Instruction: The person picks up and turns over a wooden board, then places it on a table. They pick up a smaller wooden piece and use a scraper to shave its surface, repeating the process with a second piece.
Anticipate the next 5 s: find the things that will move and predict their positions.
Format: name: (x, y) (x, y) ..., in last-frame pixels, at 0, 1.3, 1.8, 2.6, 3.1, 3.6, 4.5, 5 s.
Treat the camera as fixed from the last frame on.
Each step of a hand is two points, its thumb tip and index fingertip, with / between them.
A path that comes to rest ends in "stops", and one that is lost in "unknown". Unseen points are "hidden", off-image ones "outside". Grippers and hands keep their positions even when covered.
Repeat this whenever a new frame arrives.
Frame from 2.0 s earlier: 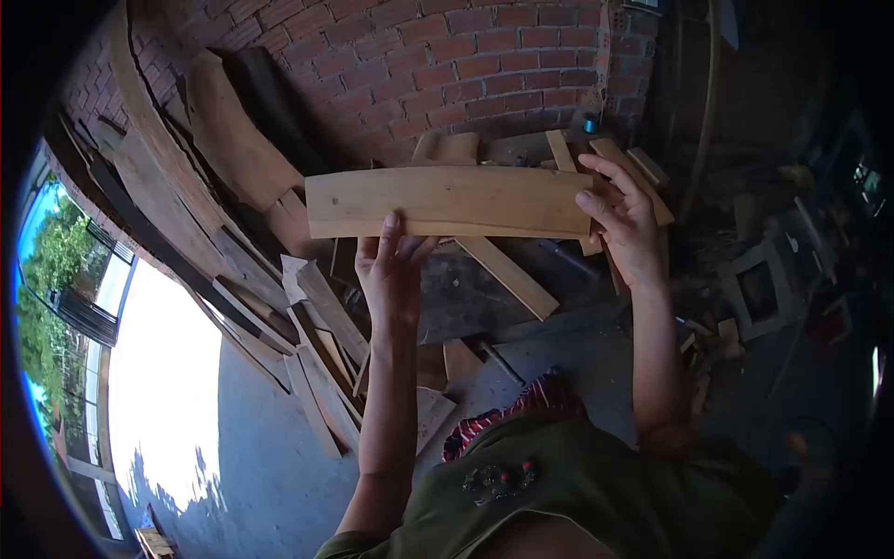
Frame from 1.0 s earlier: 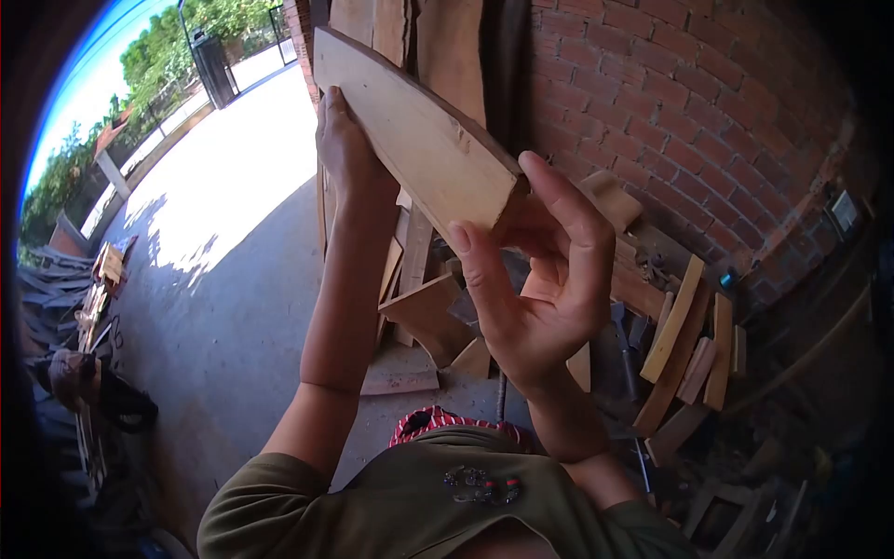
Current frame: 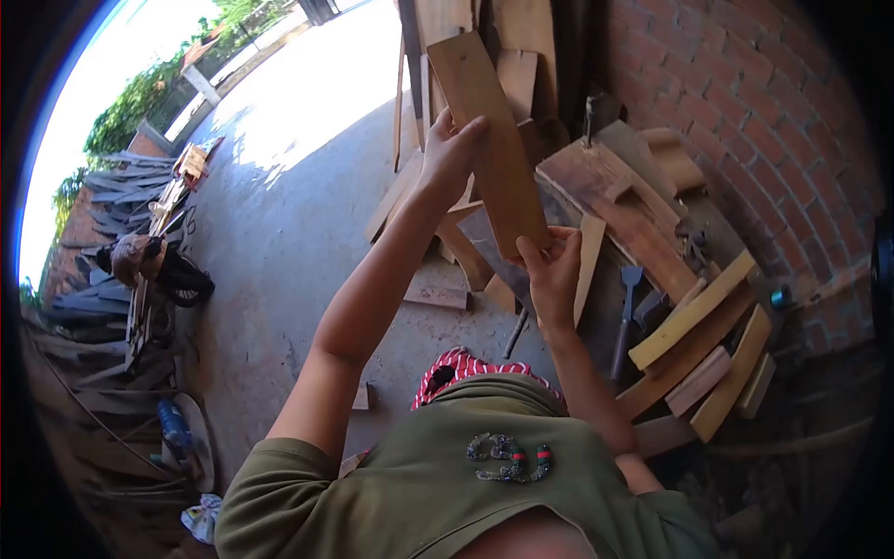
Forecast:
wide pale wooden board with knots: (492, 144) (539, 254) (538, 263) stops
narrow pale wooden board: (588, 261) (568, 276) (565, 277) stops
left hand: (481, 117)/(477, 105) (543, 240)/(549, 235) (542, 251)/(548, 243) (527, 252)/(536, 252) (526, 259)/(532, 258) (527, 260)/(532, 257) (527, 261)/(532, 258) (521, 256)/(529, 256)
right hand: (526, 236)/(543, 225) (539, 324)/(575, 310) (556, 322)/(578, 314) (523, 328)/(519, 331) (522, 333)/(519, 336) stops

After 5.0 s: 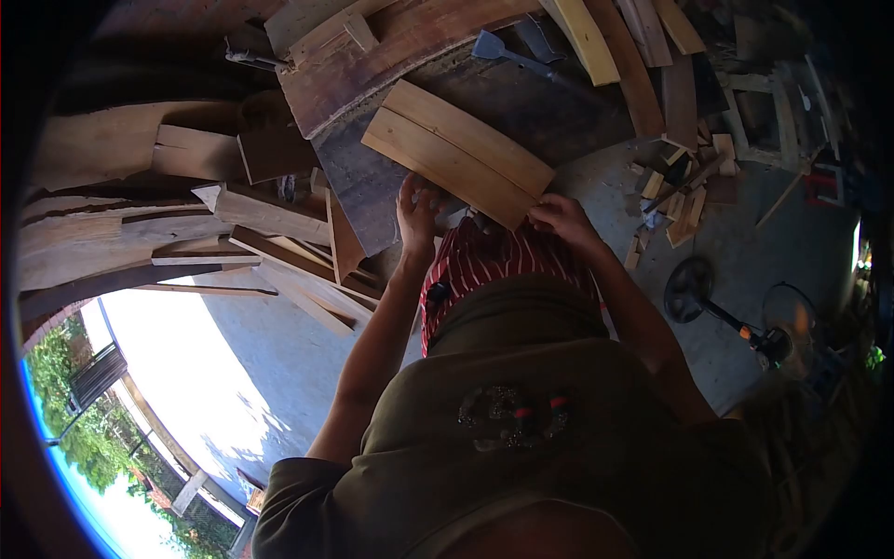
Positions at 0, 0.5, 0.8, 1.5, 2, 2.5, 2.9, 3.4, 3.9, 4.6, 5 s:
wide pale wooden board with knots: (447, 165) (448, 165) (436, 177) (422, 201) (430, 196) (422, 197) (452, 55) (462, 24) stops
narrow pale wooden board: (472, 133) (472, 133) (478, 138) (485, 145) (471, 152) (479, 148) (487, 155) (444, 153) (417, 161) (405, 163) (414, 177)
long-handled metal scraper: (536, 68) (536, 68) (536, 68) (536, 68) (536, 68) (536, 68) (536, 68) (536, 68) (536, 68) (583, 152) (632, 188)
left hand: (430, 187)/(428, 174) (489, 214)/(501, 217) (483, 214)/(488, 209) (456, 246)/(462, 237) (468, 237)/(476, 227) (459, 245)/(465, 238) (473, 78)/(475, 88) (458, 159)/(409, 158) (453, 175)/(395, 174) (464, 206)/(434, 195) (431, 211)/(456, 203)
right hand: (532, 207)/(528, 207) (537, 180)/(536, 182) (544, 184)/(549, 175) (553, 194)/(556, 178) (553, 198)/(555, 185) (534, 199)/(537, 195) (532, 193)/(533, 195) (517, 201)/(525, 192) (530, 119)/(524, 100) (580, 144)/(568, 117) (628, 177)/(611, 166)

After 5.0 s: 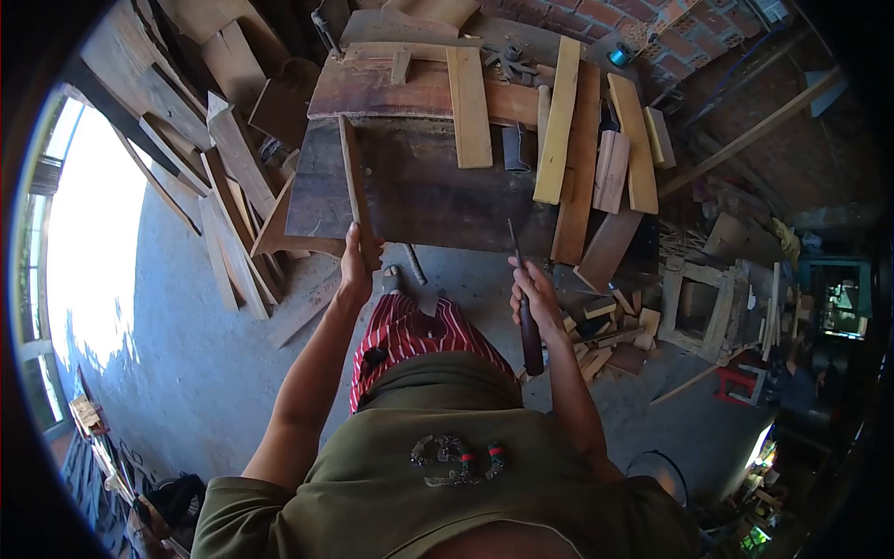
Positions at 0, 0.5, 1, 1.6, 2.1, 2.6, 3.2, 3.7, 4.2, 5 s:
narrow pale wooden board: (356, 191) (362, 216) (364, 208) (366, 207) stops
long-handled metal scraper: (524, 296) (479, 281) (409, 281) (355, 201) (352, 196) (365, 213) (333, 171) (352, 196) (363, 209) (373, 219)
left hand: (351, 224)/(373, 232) (369, 241)/(392, 253) (368, 238)/(401, 240) (370, 237)/(404, 240) stops
right hand: (516, 274)/(509, 262) (469, 273)/(466, 242) (412, 286)/(397, 256) (366, 212)/(349, 184) (359, 204)/(345, 178) (373, 220)/(355, 191) (342, 180)/(328, 157) (362, 206)/(345, 182) (376, 221)/(356, 194) (384, 230)/(365, 201)

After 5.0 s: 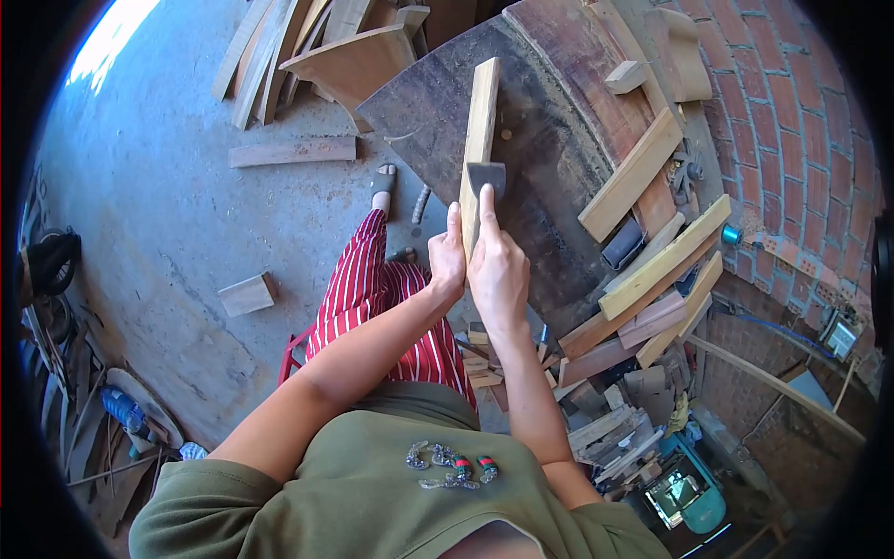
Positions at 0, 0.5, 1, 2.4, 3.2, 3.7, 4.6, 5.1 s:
long-handled metal scraper: (490, 219) (488, 196) (497, 163) (495, 177) (502, 146) (492, 190) (504, 145) (494, 193)
left hand: (451, 206)/(479, 238) (452, 200)/(478, 230) (445, 209)/(468, 233) (448, 188)/(471, 201) stops
right hand: (483, 232)/(495, 185) (480, 215)/(493, 164) (488, 179)/(501, 132) (483, 189)/(499, 141) (492, 157)/(508, 112) (481, 203)/(500, 154) (497, 156)/(515, 108) (482, 206)/(501, 156)

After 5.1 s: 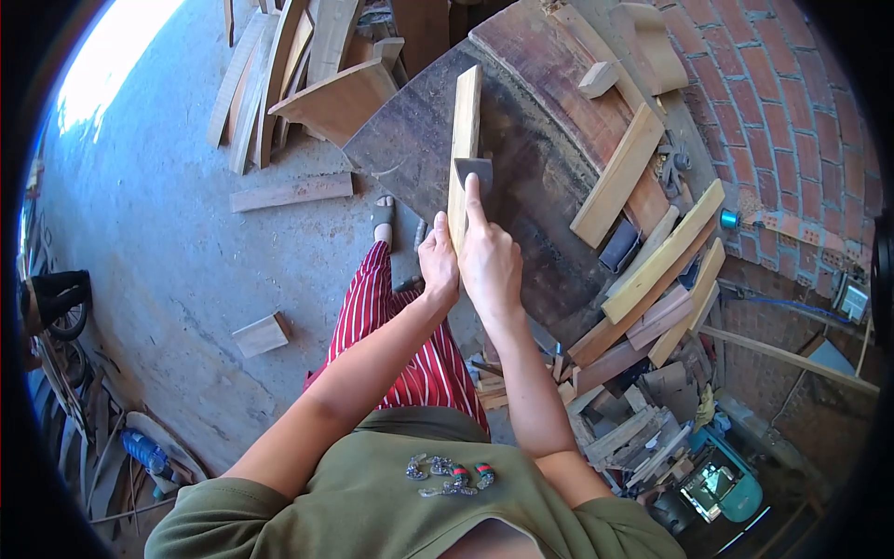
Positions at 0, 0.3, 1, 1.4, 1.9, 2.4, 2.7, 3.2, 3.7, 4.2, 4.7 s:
long-handled metal scraper: (479, 215) (484, 193) (485, 140) (485, 154) (482, 208) (482, 193) (480, 219) (480, 175) (479, 207) (480, 179) (478, 156)
right hand: (470, 228)/(481, 178) (480, 204)/(486, 155) (480, 146)/(486, 103) (476, 161)/(483, 115) (479, 217)/(482, 167) (478, 204)/(483, 155) (465, 225)/(478, 179) (474, 194)/(481, 144) (463, 218)/(477, 168) (469, 186)/(477, 142) (472, 162)/(480, 113)

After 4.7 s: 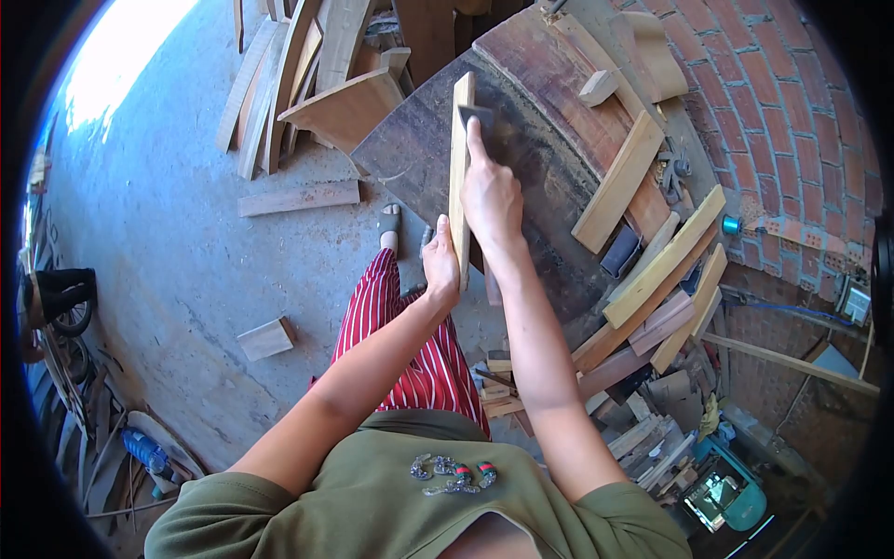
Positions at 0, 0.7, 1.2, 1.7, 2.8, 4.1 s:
long-handled metal scraper: (481, 162) (481, 175) (481, 182) (480, 129) (479, 168) (481, 139)
right hand: (474, 168)/(482, 121) (476, 185)/(480, 138) (479, 192)/(478, 146) (476, 139)/(478, 95) (476, 173)/(475, 127) (476, 144)/(477, 101)

